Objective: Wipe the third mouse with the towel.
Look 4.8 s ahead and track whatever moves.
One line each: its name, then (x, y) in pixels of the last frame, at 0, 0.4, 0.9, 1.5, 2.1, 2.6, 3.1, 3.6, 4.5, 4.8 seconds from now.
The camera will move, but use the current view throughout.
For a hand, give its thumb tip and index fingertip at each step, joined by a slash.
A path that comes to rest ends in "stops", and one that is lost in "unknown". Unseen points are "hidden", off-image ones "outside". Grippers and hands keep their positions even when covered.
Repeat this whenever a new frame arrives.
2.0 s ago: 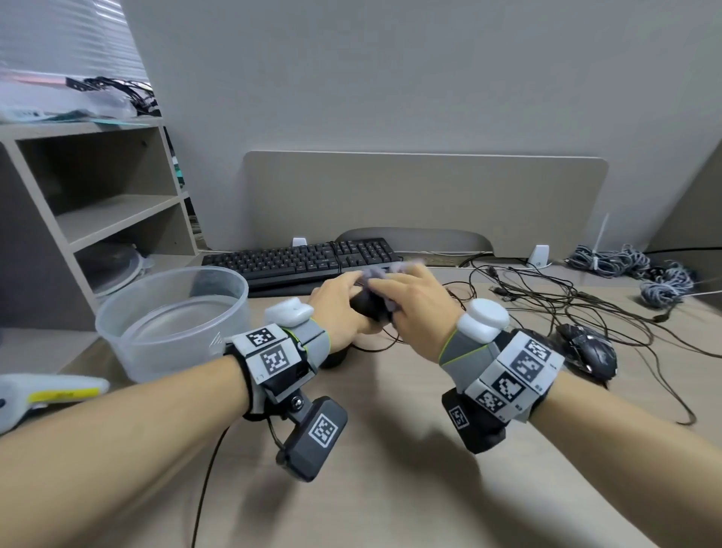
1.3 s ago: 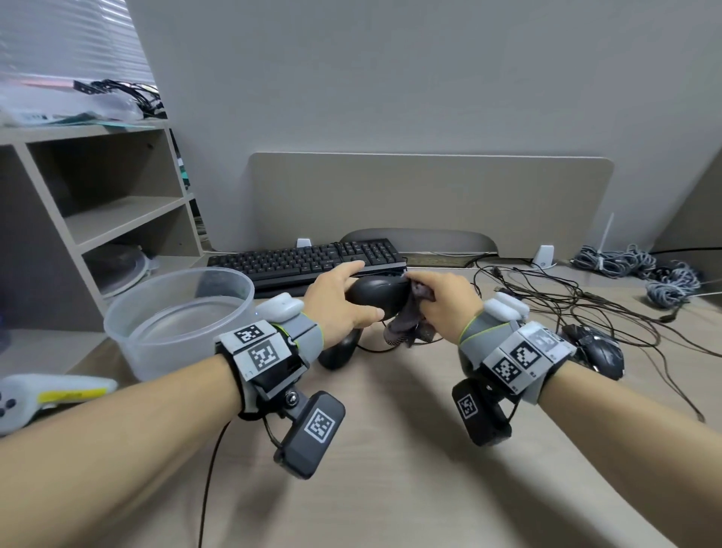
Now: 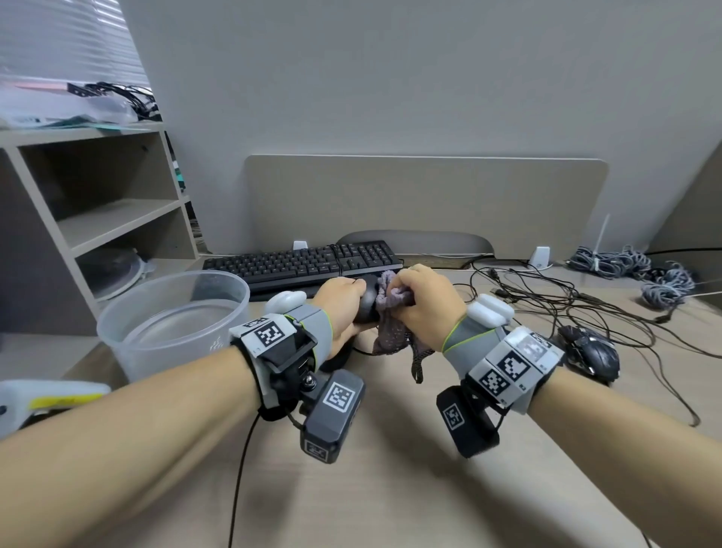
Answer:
purple-gray towel: (394, 322) (394, 323) (387, 331) (392, 333) (408, 303) (399, 305) (394, 310) (389, 320) (392, 324) (399, 342)
left hand: (362, 288)/(371, 291) (361, 279)/(370, 288) (363, 265)/(367, 283) (385, 279)/(369, 307) (387, 276)/(385, 307) (371, 266)/(391, 296) (366, 271)/(379, 295) (369, 274)/(382, 299) (369, 271)/(380, 296) (364, 272)/(376, 296)
right hand: (388, 303)/(388, 297) (397, 304)/(394, 294) (384, 309)/(386, 296) (394, 316)/(390, 307) (408, 300)/(399, 282) (399, 306)/(391, 288) (395, 295)/(397, 288) (387, 299)/(390, 293) (394, 306)/(394, 303) (396, 315)/(388, 309)

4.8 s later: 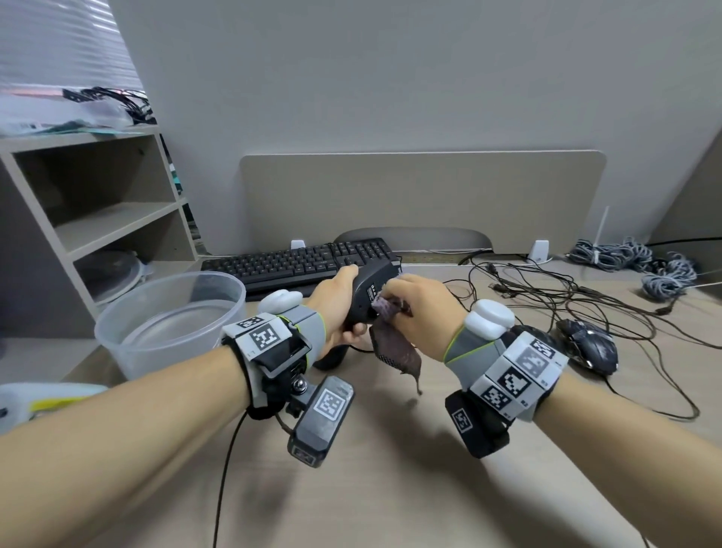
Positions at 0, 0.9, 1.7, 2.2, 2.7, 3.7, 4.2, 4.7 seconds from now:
purple-gray towel: (393, 339) (411, 320) (402, 320) (401, 325) (414, 308) (402, 321) (414, 330) (425, 326)
black wired mouse: (369, 292) (373, 301) (377, 305) (369, 297) (388, 302) (379, 293) (392, 298) (387, 314)
left hand: (357, 269)/(369, 294) (365, 276)/(377, 308) (399, 345)/(385, 315) (388, 329)/(378, 306) (413, 314)/(397, 297) (396, 311)/(395, 282) (412, 312)/(404, 296) (416, 311)/(376, 319)
right hand: (389, 312)/(381, 306) (415, 296)/(406, 287) (404, 299)/(386, 289) (402, 304)/(385, 289) (409, 302)/(400, 287) (403, 312)/(399, 312) (414, 317)/(399, 318) (445, 319)/(429, 315)

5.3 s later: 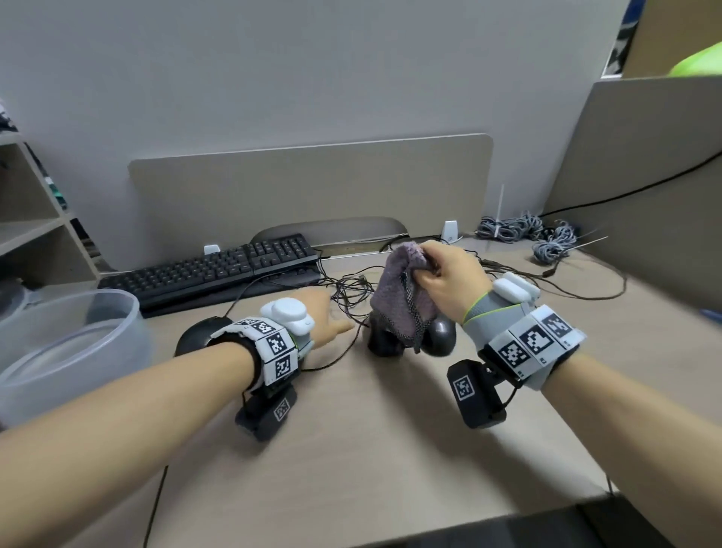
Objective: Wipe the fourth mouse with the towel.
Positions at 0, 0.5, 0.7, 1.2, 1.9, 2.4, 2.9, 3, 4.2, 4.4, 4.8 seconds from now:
purple-gray towel: (400, 297) (436, 290) (427, 293) (361, 308) (319, 295) (334, 297) (343, 304) (311, 293) (323, 321) (316, 310) (326, 319)
black wired mouse: (276, 331) (277, 347) stops
black wired mouse: (385, 338) (391, 327) (381, 323) (342, 299) (314, 297) (320, 300) (318, 299) (307, 295) (301, 296) (301, 297) (304, 285)
left hand: (356, 324)/(325, 318) (426, 335)/(381, 335) (400, 337)/(372, 334) (360, 323)/(351, 303) (331, 326)/(318, 312) (315, 328)/(317, 282) (317, 319)/(311, 286) (319, 314)/(311, 284) (300, 281)/(297, 287) (297, 280)/(295, 281) (290, 276)/(301, 280)
right hand: (416, 274)/(412, 265) (442, 268)/(450, 253) (429, 271)/(428, 256) (352, 290)/(345, 267) (330, 294)/(306, 300) (338, 280)/(311, 274) (336, 282)/(324, 284) (312, 295)/(302, 298) (314, 292)/(304, 283) (306, 292)/(303, 285) (313, 290)/(320, 277)

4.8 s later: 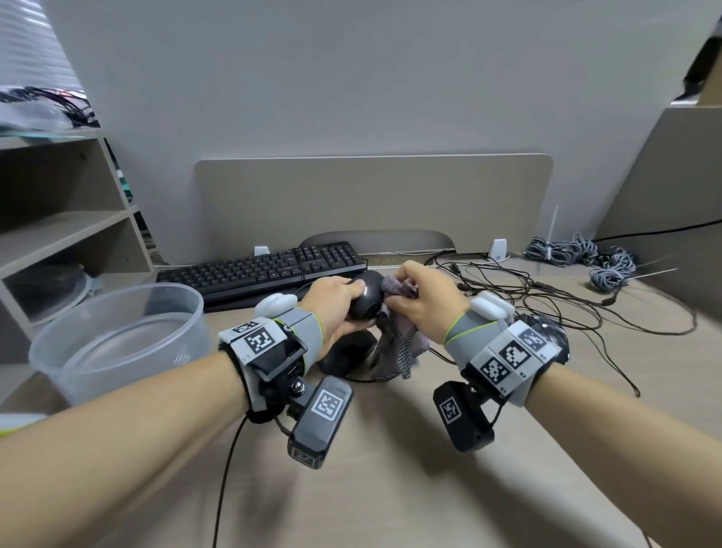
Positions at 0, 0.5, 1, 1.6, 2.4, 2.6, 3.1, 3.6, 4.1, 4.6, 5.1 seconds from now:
purple-gray towel: (397, 332) (395, 319) (399, 322) (396, 331) (405, 305) (393, 306) (390, 314) (392, 375) (388, 322) (370, 315) (392, 315)
black wired mouse: (367, 295) (362, 303) (367, 299) (367, 303) (376, 301) (373, 318) (368, 323) (355, 308) (368, 299) (352, 311) (363, 311)
left hand: (362, 286)/(372, 290) (360, 296)/(372, 290) (355, 277)/(366, 287) (353, 284)/(362, 292) (374, 299)/(370, 286) (377, 309)/(378, 299) (373, 310)/(373, 300) (363, 294)/(364, 300) (353, 299)/(365, 296) (359, 258)/(374, 281) (367, 271)/(381, 293)
right hand: (386, 302)/(394, 289) (381, 297)/(377, 283) (396, 293)/(403, 280) (406, 303)/(399, 296) (402, 289)/(391, 274) (390, 299)/(373, 293) (394, 303)/(374, 298) (360, 327)/(353, 326) (396, 305)/(389, 300) (392, 322)/(363, 280) (402, 296)/(388, 276)

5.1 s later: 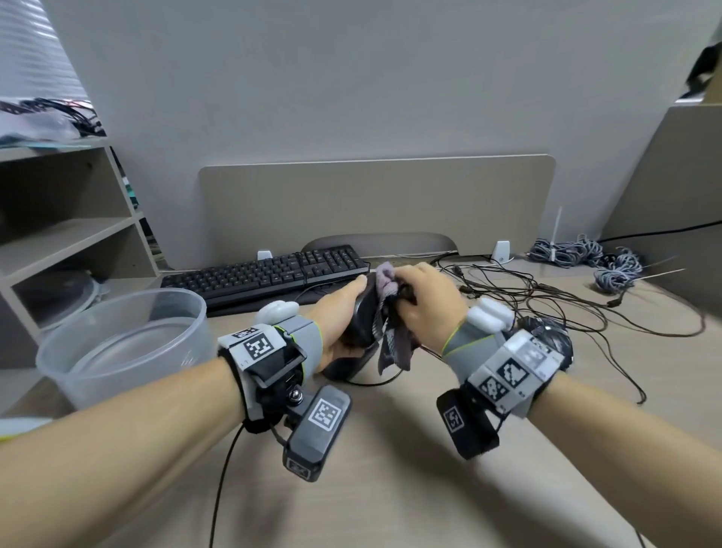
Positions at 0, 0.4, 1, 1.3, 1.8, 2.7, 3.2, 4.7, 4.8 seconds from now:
purple-gray towel: (391, 319) (389, 317) (377, 330) (372, 331) (389, 311) (384, 345) (388, 327) (390, 357) (391, 354)
black wired mouse: (363, 314) (364, 310) (357, 310) (354, 311) (365, 316) (358, 300) (361, 304) (364, 313) (366, 314)
left hand: (367, 274)/(381, 296) (364, 276)/(382, 294) (370, 269)/(384, 291) (361, 273)/(381, 292) (367, 273)/(384, 297) (351, 272)/(368, 293) (355, 272)/(372, 296) (362, 280)/(380, 301) (364, 283)/(381, 305)
right hand: (402, 299)/(388, 279) (396, 306)/(388, 294) (381, 318)/(375, 303) (383, 315)/(372, 304) (394, 296)/(395, 271) (384, 336)/(366, 323) (390, 308)/(375, 293) (397, 326)/(378, 313) (399, 328)/(380, 317)

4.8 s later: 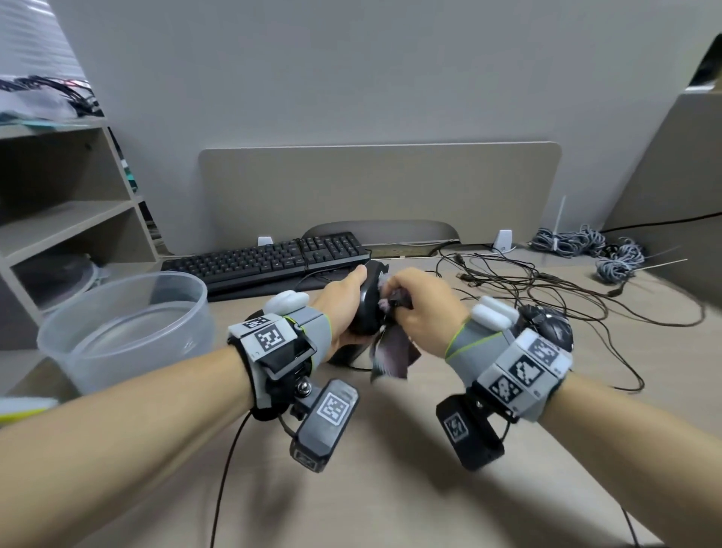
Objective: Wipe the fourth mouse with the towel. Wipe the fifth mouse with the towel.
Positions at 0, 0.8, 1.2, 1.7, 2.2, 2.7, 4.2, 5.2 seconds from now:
purple-gray towel: (393, 339) (419, 351) (507, 335) (559, 338) (563, 331) (480, 327) (433, 319) (405, 280)
black wired mouse: (369, 298) (386, 310) (403, 358) stops
glossy dark gray wired mouse: hidden hidden hidden (513, 338) (500, 330) (447, 294) (404, 303) (394, 297)
left hand: (367, 267)/(383, 290) (390, 277)/(389, 305) (432, 348)/(392, 336) (520, 341)/(489, 341) (525, 349)/(494, 341) (456, 328)/(437, 290) (408, 332)/(408, 293) (401, 319)/(395, 275)
right hand: (401, 313)/(382, 301) (420, 326)/(403, 307) (505, 311)/(497, 291) (567, 312)/(554, 293) (572, 309)/(558, 290) (484, 304)/(463, 286) (451, 301)/(419, 284) (423, 296)/(393, 294)

